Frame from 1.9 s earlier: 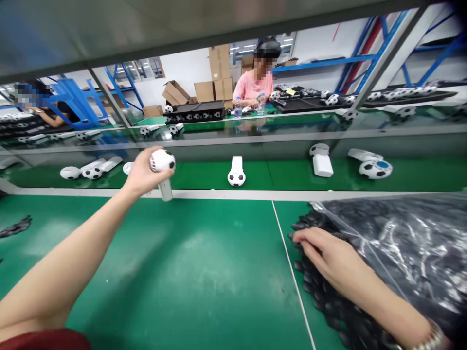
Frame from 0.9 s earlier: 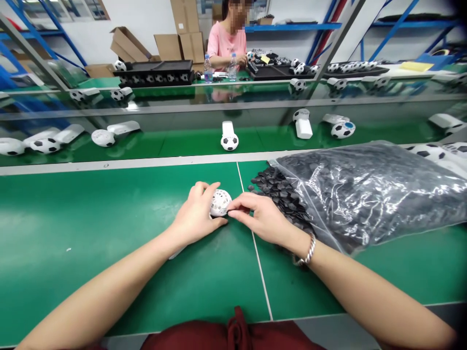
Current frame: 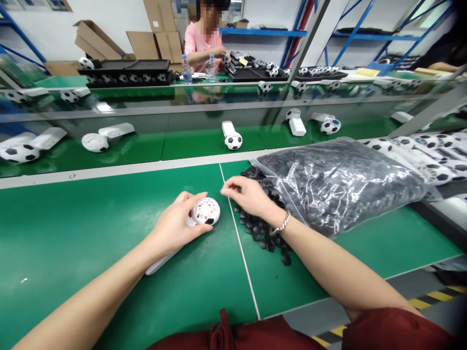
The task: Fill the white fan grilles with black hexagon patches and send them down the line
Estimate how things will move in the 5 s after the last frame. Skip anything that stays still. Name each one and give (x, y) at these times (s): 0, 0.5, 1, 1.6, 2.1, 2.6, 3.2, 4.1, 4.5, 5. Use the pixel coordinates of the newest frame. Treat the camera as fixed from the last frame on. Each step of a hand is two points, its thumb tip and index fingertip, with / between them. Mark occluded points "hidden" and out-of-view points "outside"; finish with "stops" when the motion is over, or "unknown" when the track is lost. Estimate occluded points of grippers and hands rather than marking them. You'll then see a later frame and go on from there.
white handheld fan: (204, 213) (203, 208) (200, 207) stops
left hand: (208, 223)/(206, 195) (188, 213)/(211, 193) (187, 211)/(209, 193) (212, 219)/(208, 192) (212, 219)/(208, 193) (209, 216)/(207, 194) (205, 224)/(211, 197) (208, 219)/(212, 204) (205, 220)/(213, 207) (203, 226)/(208, 206)
right hand: (221, 195)/(224, 196) (238, 191)/(233, 191) (220, 209)/(211, 208) (212, 212)/(212, 214) (211, 212)/(214, 213) (209, 212)/(216, 212) (239, 182)/(235, 184) (210, 214)/(211, 212) (216, 204)/(222, 203) (238, 197)/(237, 194)

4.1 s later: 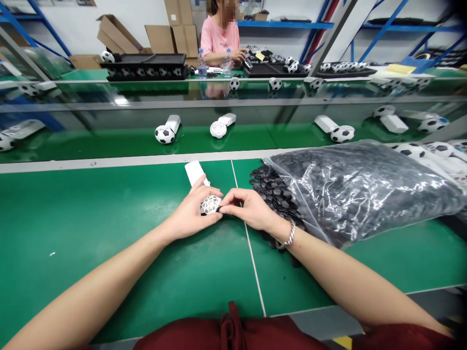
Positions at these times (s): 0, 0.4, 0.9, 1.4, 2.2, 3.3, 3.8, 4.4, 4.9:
white handheld fan: (207, 199) (212, 201) (210, 200) (200, 197) (206, 198) (183, 127) (223, 132) stops
white handheld fan: (221, 126) (221, 126) (221, 126) (221, 126) (221, 126) (286, 113) (222, 203) (205, 204) (212, 204)
left hand: (219, 214)/(223, 199) (216, 215)/(224, 203) (213, 221)/(219, 201) (196, 217)/(213, 194) (208, 212)/(211, 199) (192, 143)/(180, 123) (209, 212)/(217, 188) (206, 218)/(197, 190) (214, 216)/(215, 186)
right hand: (221, 210)/(222, 208) (227, 200)/(233, 200) (249, 195)/(248, 192) (236, 195)/(234, 196) (212, 209)/(214, 209) (278, 122)/(282, 115) (246, 215)/(232, 189) (251, 193)/(249, 193) (247, 188)/(240, 185)

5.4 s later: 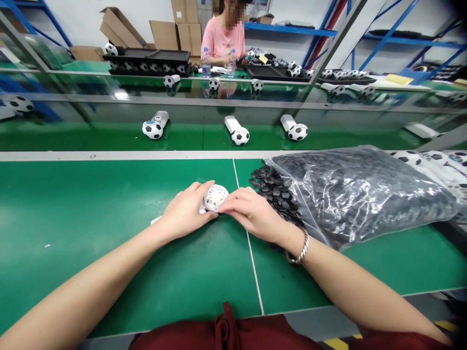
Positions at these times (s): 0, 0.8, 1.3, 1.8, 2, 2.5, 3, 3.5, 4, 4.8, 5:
white handheld fan: (212, 199) (224, 198) (229, 200) (216, 194) (216, 195) (212, 197) (212, 196) (223, 194) (217, 197) (219, 194) (224, 196)
left hand: (219, 212)/(215, 183) (220, 213)/(218, 186) (213, 212)/(218, 186) (194, 200)/(219, 183) (197, 204)/(219, 183) (222, 217)/(220, 185) (220, 212)/(219, 186) (217, 212)/(219, 187) (219, 220)/(224, 194) (220, 216)/(227, 200) (218, 216)/(225, 199)
right hand: (226, 211)/(220, 213) (221, 213)/(220, 190) (252, 180)/(253, 179) (235, 199)/(231, 200) (231, 204)/(229, 205) (223, 207)/(222, 208) (219, 209)/(223, 208) (253, 189)/(254, 192) (242, 192)/(237, 193) (219, 212)/(226, 209) (236, 187)/(240, 186)

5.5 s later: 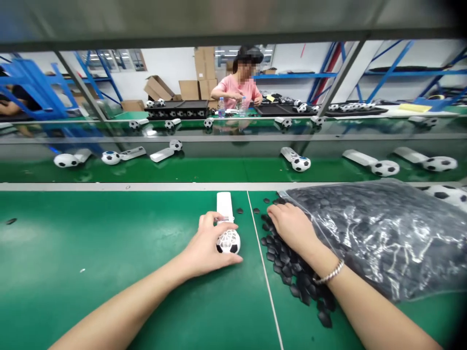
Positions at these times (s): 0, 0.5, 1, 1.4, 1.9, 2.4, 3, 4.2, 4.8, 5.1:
white handheld fan: (227, 231) (228, 231) (229, 232) (217, 241) (214, 238) (209, 241) (208, 241) (243, 163) stops
white handheld fan: (119, 156) (119, 156) (119, 156) (119, 156) (119, 156) (119, 156) (119, 156) (200, 154) (170, 191) (135, 205)
left hand: (239, 261)/(239, 229) (225, 251)/(238, 228) (226, 252)/(238, 229) (220, 256)/(229, 235) (225, 254)/(221, 228) (212, 254)/(222, 228) (217, 250)/(223, 232) (199, 153)/(193, 149) (163, 197)/(178, 188) (171, 186)/(171, 174)
right hand: (270, 213)/(268, 216) (254, 229)/(250, 231) (254, 228)/(246, 224) (235, 231)/(228, 230) (229, 233)/(227, 234) (222, 247)/(218, 244) (218, 248)/(220, 244) (262, 233)/(256, 229) (267, 231)/(263, 232) (272, 230)/(266, 237)

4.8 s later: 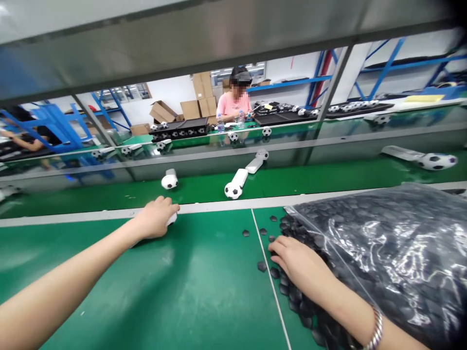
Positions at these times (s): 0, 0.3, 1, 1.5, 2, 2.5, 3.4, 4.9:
white handheld fan: (169, 218) (133, 236) stops
white handheld fan: (170, 179) (170, 179) (204, 252) (221, 276) (224, 292) (228, 292) (227, 284) (239, 302)
left hand: (163, 225)/(178, 213) (171, 212)/(171, 197) (203, 266)/(206, 234) (228, 275)/(216, 236) (240, 285)/(232, 240) (240, 282)/(237, 245) (216, 270)/(236, 245) (239, 295)/(241, 258)
right hand: (275, 256)/(271, 257) (282, 254)/(276, 263) (272, 249)/(264, 247) (261, 256)/(255, 255) (244, 277)/(241, 280) (244, 272)/(242, 251) (252, 281)/(247, 276) (280, 239)/(279, 243)

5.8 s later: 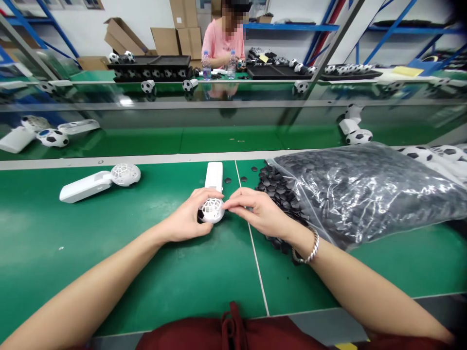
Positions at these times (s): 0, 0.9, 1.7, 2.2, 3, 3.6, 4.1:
white handheld fan: (212, 202) (212, 201) (198, 196) (203, 198) (207, 203) stops
left hand: (208, 222)/(224, 199) (221, 220)/(227, 201) (204, 214)/(206, 192) (207, 218)/(210, 192) (207, 222)/(216, 198) (203, 221)/(213, 197) (209, 216)/(214, 199)
right hand: (231, 209)/(223, 211) (222, 215)/(224, 211) (225, 182)/(223, 180) (226, 197)/(225, 198) (216, 213)/(215, 214) (220, 212)/(219, 213) (211, 214)/(216, 211)

